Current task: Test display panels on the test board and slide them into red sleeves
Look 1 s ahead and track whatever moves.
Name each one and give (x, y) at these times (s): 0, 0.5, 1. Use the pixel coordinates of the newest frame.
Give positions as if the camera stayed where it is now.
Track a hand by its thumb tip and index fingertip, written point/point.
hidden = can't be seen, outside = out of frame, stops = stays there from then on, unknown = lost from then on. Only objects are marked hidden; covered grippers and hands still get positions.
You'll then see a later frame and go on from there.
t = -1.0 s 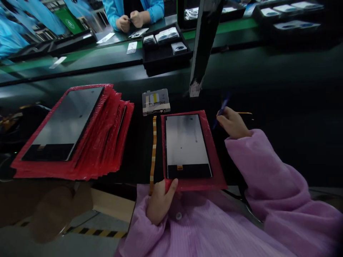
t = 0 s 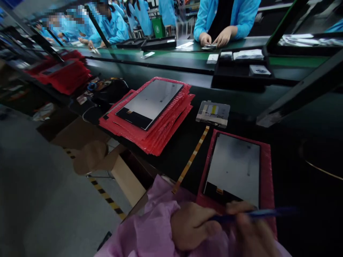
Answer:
blue pen: (257, 214) (268, 206) (259, 205)
left hand: (218, 222)/(217, 236) (207, 220)/(209, 218) (201, 210)/(207, 216)
right hand: (239, 210)/(234, 212) (240, 185)/(245, 196) (231, 185)/(236, 199)

